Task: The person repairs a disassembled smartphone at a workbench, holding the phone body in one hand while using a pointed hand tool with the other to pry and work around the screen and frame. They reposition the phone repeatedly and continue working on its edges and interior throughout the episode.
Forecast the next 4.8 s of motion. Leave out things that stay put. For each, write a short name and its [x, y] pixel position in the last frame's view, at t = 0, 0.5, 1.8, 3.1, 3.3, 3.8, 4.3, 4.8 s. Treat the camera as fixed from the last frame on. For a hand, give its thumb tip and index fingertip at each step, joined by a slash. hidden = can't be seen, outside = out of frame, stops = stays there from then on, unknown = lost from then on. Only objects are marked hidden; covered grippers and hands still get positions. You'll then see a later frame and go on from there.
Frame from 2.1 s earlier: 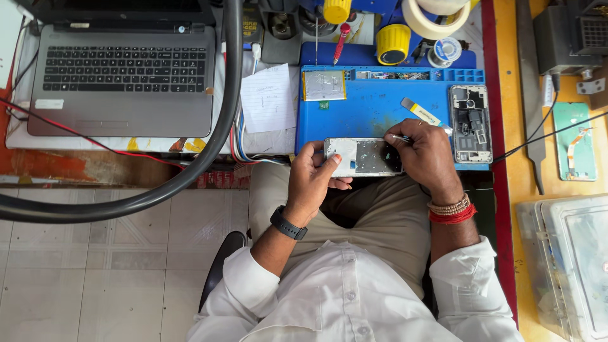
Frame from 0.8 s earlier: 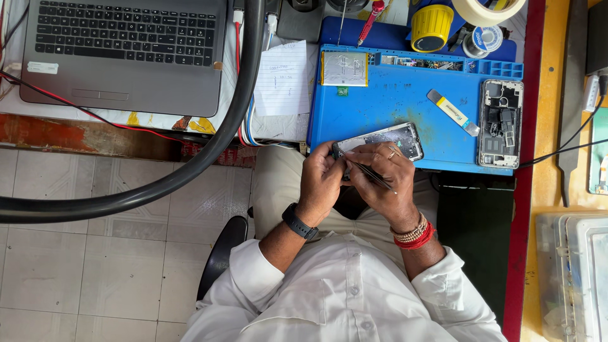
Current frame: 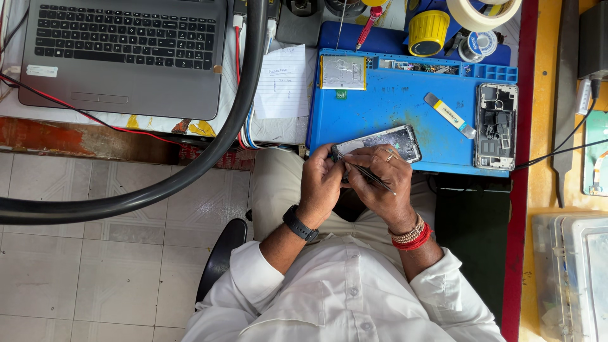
black and silver phone screen frame: [376, 152] [378, 152] [379, 172] [365, 158] [365, 158] [367, 161] stops
metal tweezers: [370, 176] [373, 168] [425, 162] [438, 182] [401, 160] [391, 158] [391, 163] [388, 164]
left hand: [345, 159]/[350, 145] [346, 160]/[348, 140] [365, 165]/[367, 163] [349, 171]/[349, 145] [348, 169]/[350, 144] [349, 171]/[352, 147] [351, 170]/[354, 149] [352, 171]/[356, 151]
right hand: [350, 167]/[350, 157] [358, 158]/[361, 156] [402, 151]/[402, 150] [411, 175]/[420, 167] [381, 159]/[387, 149] [371, 157]/[375, 152] [372, 165]/[373, 161] [369, 162]/[371, 158]

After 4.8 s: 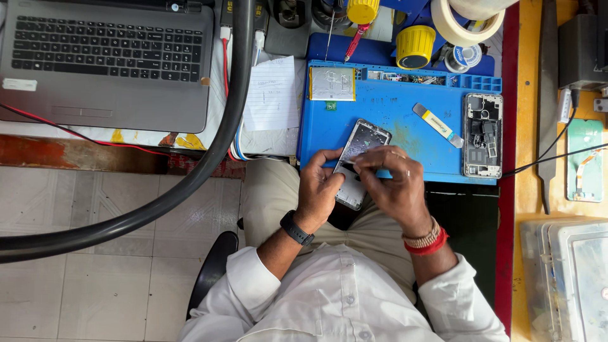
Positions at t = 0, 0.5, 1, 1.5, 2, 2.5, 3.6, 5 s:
metal tweezers: [378, 166] [383, 150] [397, 148] [383, 149] [384, 144] [385, 151] [394, 129] [395, 137]
left hand: [341, 174]/[345, 153] [343, 178]/[347, 159] [344, 179]/[348, 162] [341, 176]/[344, 160] [342, 177]/[346, 160] [342, 176]/[345, 160] [350, 175]/[348, 157] [355, 167]/[355, 139]
right hand: [359, 164]/[360, 160] [361, 148]/[372, 146] [376, 152]/[387, 144] [364, 154]/[373, 148] [367, 144]/[372, 142] [368, 144]/[370, 142] [374, 130]/[381, 127] [377, 132]/[386, 134]

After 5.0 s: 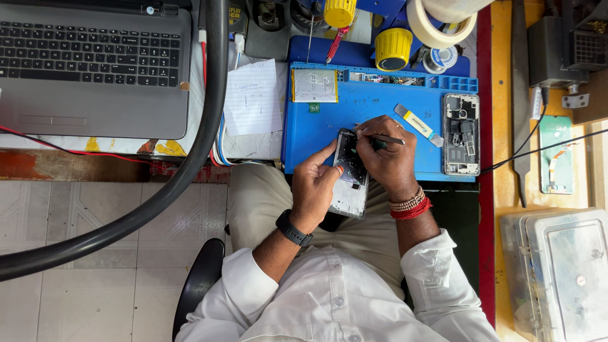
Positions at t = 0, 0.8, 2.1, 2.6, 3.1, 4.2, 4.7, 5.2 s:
black and silver phone screen frame: [350, 174] [345, 173] [343, 191] [345, 197] [345, 198] [349, 199] stops
metal tweezers: [377, 137] [394, 178] [360, 170] [367, 178] stops
left hand: [340, 167]/[338, 140] [336, 170]/[329, 149] [323, 166]/[314, 155] [319, 165]/[315, 164] [320, 166]/[315, 166] [325, 169]/[319, 168] stops
right hand: [360, 133]/[368, 134] [383, 159]/[385, 158] [346, 163]/[346, 155] [344, 170]/[349, 169] stops

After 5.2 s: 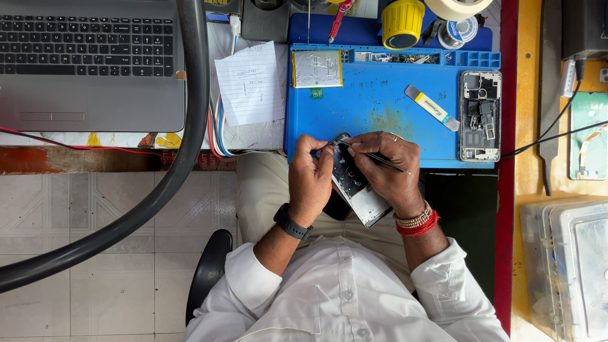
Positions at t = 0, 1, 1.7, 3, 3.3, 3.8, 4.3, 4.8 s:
metal tweezers: [378, 159] [379, 155] [380, 153] [385, 136] stops
right hand: [352, 151]/[356, 150] [354, 148]/[358, 147] [354, 148]/[359, 146] [354, 138]/[361, 134] [352, 135]/[358, 133] [356, 131]/[363, 133] stops

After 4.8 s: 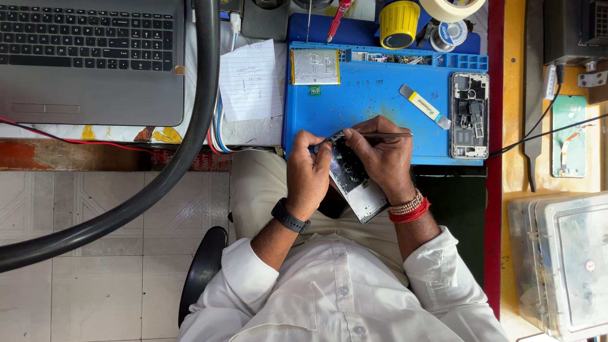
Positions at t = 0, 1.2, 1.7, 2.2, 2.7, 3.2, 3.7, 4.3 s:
black and silver phone screen frame: [355, 176] [356, 176] [355, 179] [351, 172] [339, 151] [352, 138] [355, 121] [349, 132]
metal tweezers: [378, 135] [389, 164] [405, 191] [426, 176] [402, 159] [415, 125] [419, 113] [374, 166]
left hand: [329, 143]/[323, 142] [334, 144]/[325, 144] [335, 147]/[326, 146] [332, 143]/[322, 139] [320, 131]/[309, 126] [319, 125]/[309, 116] [333, 134]/[331, 127] [321, 149]/[317, 139]
right hand: [347, 132]/[353, 134] [364, 149]/[374, 158] [382, 171]/[388, 183] [406, 156]/[402, 149] [367, 139]/[371, 138] [390, 119]/[389, 118] [403, 91]/[405, 61] [344, 154]/[350, 150]

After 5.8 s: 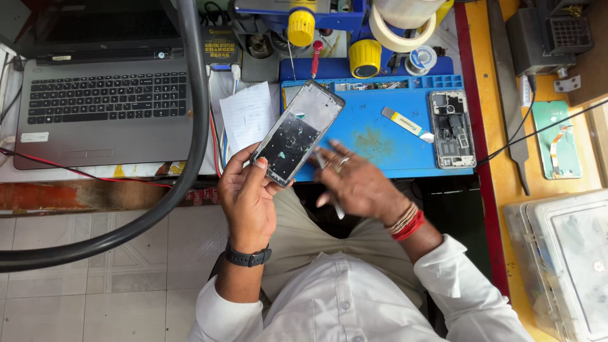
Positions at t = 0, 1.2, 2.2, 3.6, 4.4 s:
black and silver phone screen frame: [297, 133] [347, 149] [351, 146] [357, 152] [353, 151]
metal tweezers: [331, 190] [386, 187] [350, 170] [355, 162] [353, 180]
left hand: [260, 159]/[260, 143] [328, 176]/[320, 160] [325, 177]/[323, 173] [328, 172]/[324, 170] [324, 175]/[321, 173]
right hand: [318, 197]/[316, 157] [360, 169]/[363, 159] [327, 174]/[328, 167] [338, 159]/[337, 157] [327, 178]/[330, 173]

